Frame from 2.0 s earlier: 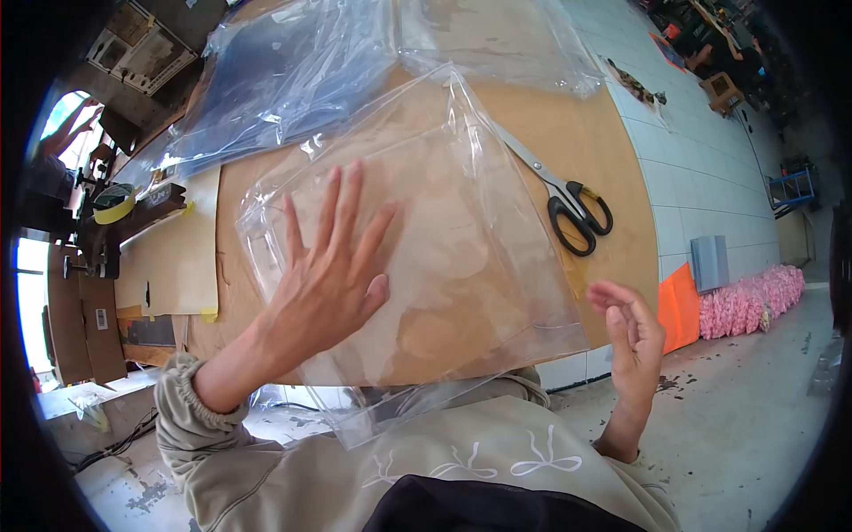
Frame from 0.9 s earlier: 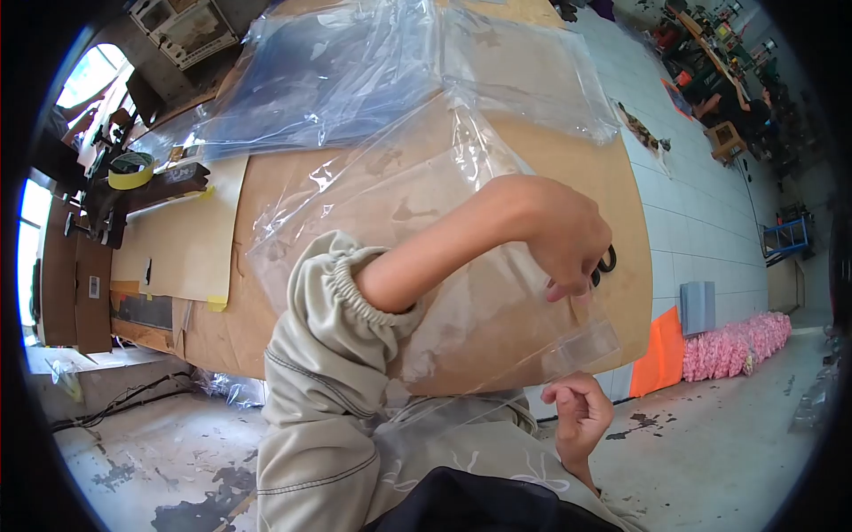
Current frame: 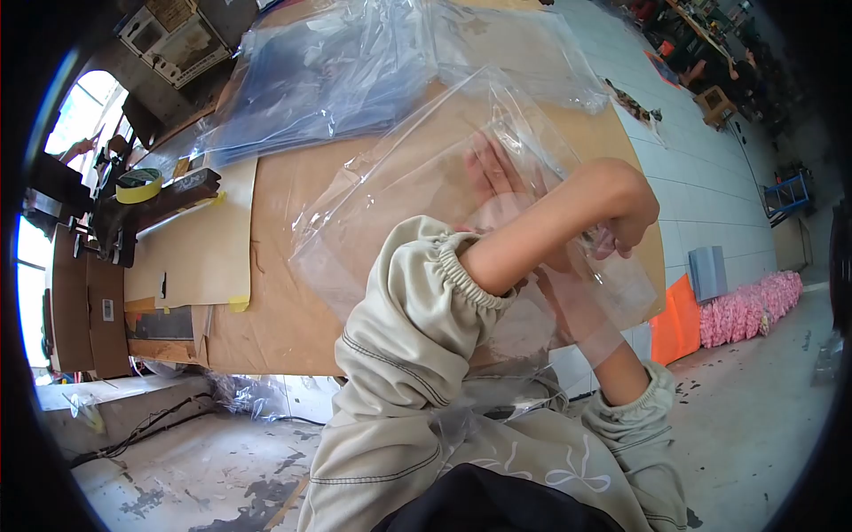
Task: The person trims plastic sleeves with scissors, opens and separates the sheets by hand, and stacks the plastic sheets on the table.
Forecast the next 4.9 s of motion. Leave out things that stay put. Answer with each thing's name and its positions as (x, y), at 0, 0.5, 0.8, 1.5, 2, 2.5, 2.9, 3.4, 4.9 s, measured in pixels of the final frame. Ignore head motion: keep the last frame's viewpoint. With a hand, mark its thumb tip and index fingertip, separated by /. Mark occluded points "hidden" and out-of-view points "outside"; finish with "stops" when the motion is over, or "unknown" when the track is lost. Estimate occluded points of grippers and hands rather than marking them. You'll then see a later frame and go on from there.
clear plastic sleeve: (473, 233) (491, 242) (485, 234) (503, 256) (503, 245) (498, 252) (501, 248) (495, 264) (502, 231)
left hand: (619, 255)/(600, 252) (621, 262)/(606, 261) (608, 270)/(595, 271) (520, 107)/(506, 97) (505, 91)/(504, 97) (513, 112)/(503, 115) (503, 122)/(493, 125) (499, 149)/(483, 143) (526, 87)/(525, 95)
right hand: (522, 260)/(521, 219) (489, 233)/(495, 190) (467, 202)/(478, 162) (451, 189)/(474, 150) (434, 184)/(455, 129) (431, 171)/(450, 115) (472, 289)/(475, 230) (561, 183)/(555, 169) (570, 181)/(571, 176)

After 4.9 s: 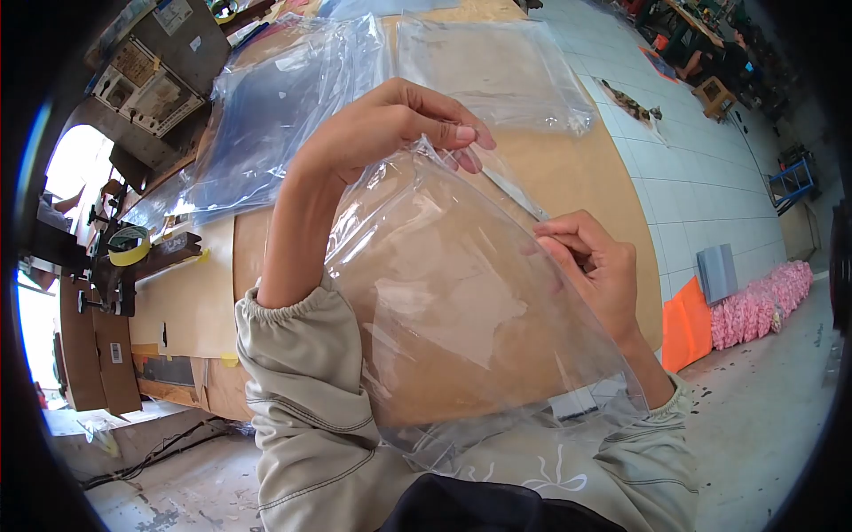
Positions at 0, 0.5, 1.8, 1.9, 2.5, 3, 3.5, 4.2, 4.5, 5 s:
clear plastic sleeve: (459, 306) (456, 312) (71, 178) (202, 338) (400, 318) (403, 315) (404, 317) stops
black-handled scissors: (519, 199) (519, 199) (551, 227) (562, 231) (599, 404) (565, 421) (571, 421) (577, 421) (574, 418) (575, 414)
right hand: (541, 239)/(543, 232) (562, 264)/(565, 263) (571, 256)/(581, 228) (585, 260)/(593, 230) (575, 456)/(584, 411) (546, 460)/(556, 432) (554, 460)/(568, 431) (562, 456)/(580, 429) (559, 459)/(570, 431) (566, 456)/(574, 433)

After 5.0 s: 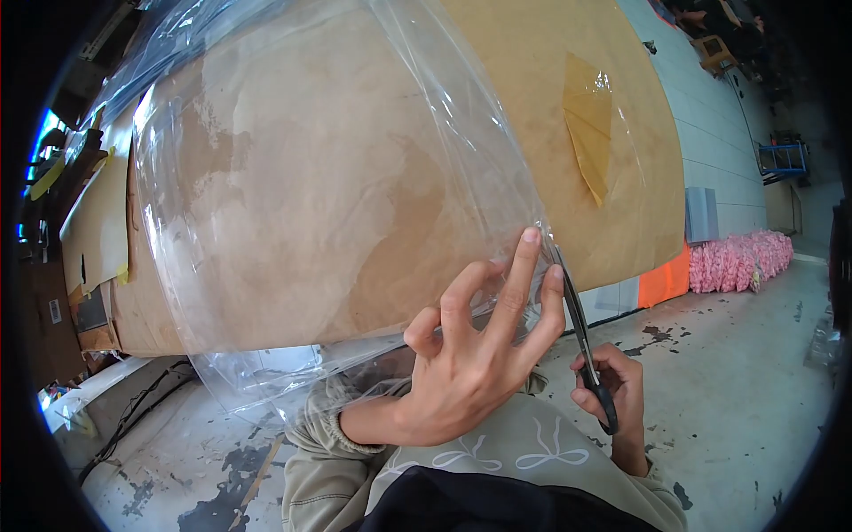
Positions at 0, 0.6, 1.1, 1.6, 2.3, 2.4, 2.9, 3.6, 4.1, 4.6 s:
clear plastic sleeve: (330, 180) (325, 175) (327, 163) (327, 166) (327, 162) (324, 161) (330, 156) (328, 152) (338, 171) (369, 158)
black-handled scissors: (580, 335) (581, 337) (580, 339) (577, 336) (653, 189) (622, 116) (604, 96) stops
thin clear plastic strip: hidden hidden hidden hidden hidden hidden (551, 236) (480, 32) hidden hidden
left hand: (507, 317)/(541, 287) (490, 327)/(544, 296) (495, 325)/(548, 295) (505, 321)/(548, 297) (507, 310)/(535, 268) (505, 309)/(535, 271) (519, 301)/(539, 274) (524, 311)/(542, 281) (515, 363)/(540, 333) (590, 365)/(623, 281)
right hand: (566, 395)/(575, 362) (562, 391)/(575, 363) (565, 396)/(576, 366) (557, 389)/(572, 360) (647, 245)/(671, 208) (652, 188)/(665, 152) (563, 248)/(569, 227) outside unknown

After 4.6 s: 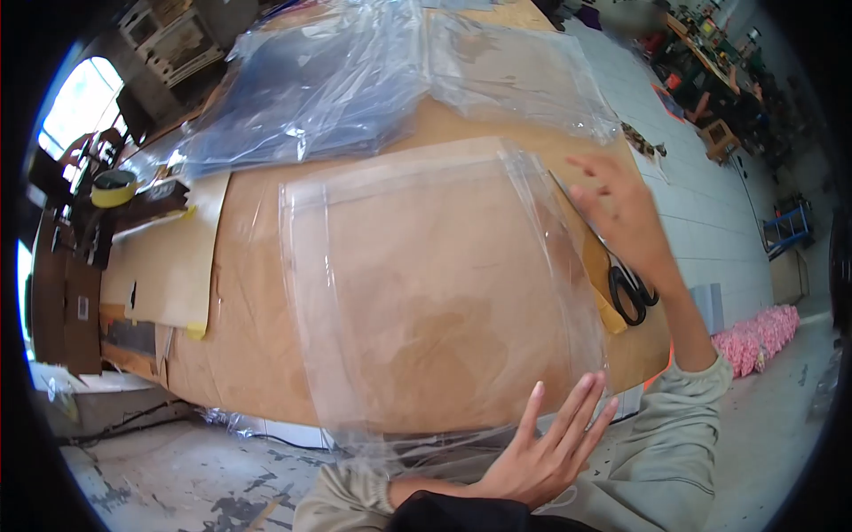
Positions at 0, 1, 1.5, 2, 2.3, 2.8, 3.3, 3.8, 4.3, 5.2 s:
clear plastic sleeve: (439, 299) (430, 338) (440, 367) (534, 399) (616, 227) (537, 76) (526, 74) (512, 68) (488, 37) (488, 37)
clear plastic sleeve: hidden hidden hidden hidden hidden hidden hidden hidden (328, 80) (314, 99)
left hand: (582, 451)/(607, 394) (292, 230)/(279, 205) (310, 250)/(316, 241) (414, 386)/(444, 324) (443, 198)/(470, 149) (441, 50)/(444, 43) (524, 124)/(519, 86) (522, 143)/(523, 93) stops
right hand: (583, 190)/(576, 156) (531, 205)/(540, 171) (519, 216)/(535, 156) (585, 98)/(568, 93) (675, 14)/(668, 10) (543, 42)/(544, 32) (528, 120)/(539, 80) (547, 132)/(542, 88) outside (357, 29)/(344, 14)

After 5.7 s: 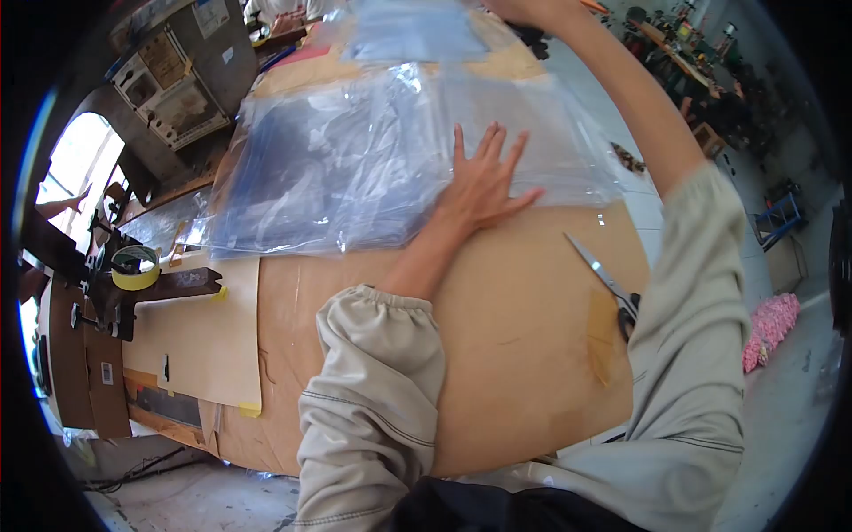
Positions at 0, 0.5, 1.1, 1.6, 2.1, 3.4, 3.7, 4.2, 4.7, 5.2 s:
black-handled scissors: (612, 286) (612, 286) (612, 286) (612, 286) (612, 286) (623, 303) (636, 419) (588, 470) stops
clear plastic sleeve: (386, 93) (564, 330) (459, 427) (456, 417) (460, 420) (452, 409) (456, 393) stops
left hand: (535, 185)/(528, 135) (413, 149)/(519, 148) (518, 513)/(521, 499) (537, 480)/(557, 470) (548, 482)/(557, 479) (551, 457)/(558, 455) (562, 436)/(573, 433) (565, 438)/(572, 437) unknown
right hand: outside (595, 455)/(586, 457) (573, 482)/(581, 466) (565, 477)/(567, 462) (565, 480)/(565, 471) (643, 324)/(641, 297) (619, 465)/(624, 423) (572, 507)/(581, 488) stops

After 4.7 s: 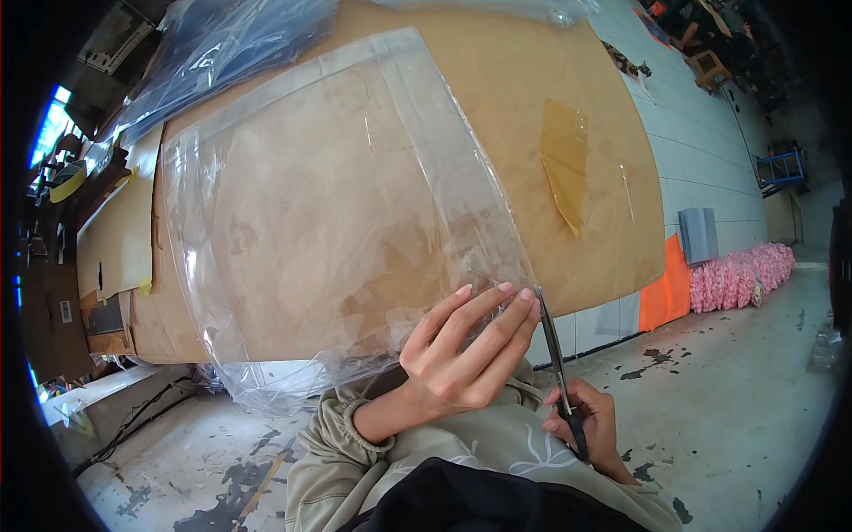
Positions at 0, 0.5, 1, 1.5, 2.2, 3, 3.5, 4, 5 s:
black-handled scissors: (559, 375) (559, 375) (612, 186) (537, 152) (537, 152) (537, 152) (537, 152) (537, 152) (538, 145)
clear plastic sleeve: (334, 218) (332, 222) (278, 238) (253, 221) (275, 226) (252, 227) (252, 232) (256, 242) (259, 241)
thin clear plastic strip: hidden hidden hidden (430, 341) (450, 220) hidden hidden hidden hidden
right hand: (532, 426)/(550, 402) (532, 429)/(549, 401) (600, 256)/(637, 216) (449, 388)/(426, 388) (502, 146)/(497, 139) (705, 3)/outside (573, 275)/(558, 248) (404, 296)/(407, 268) (547, 211)/(552, 174)

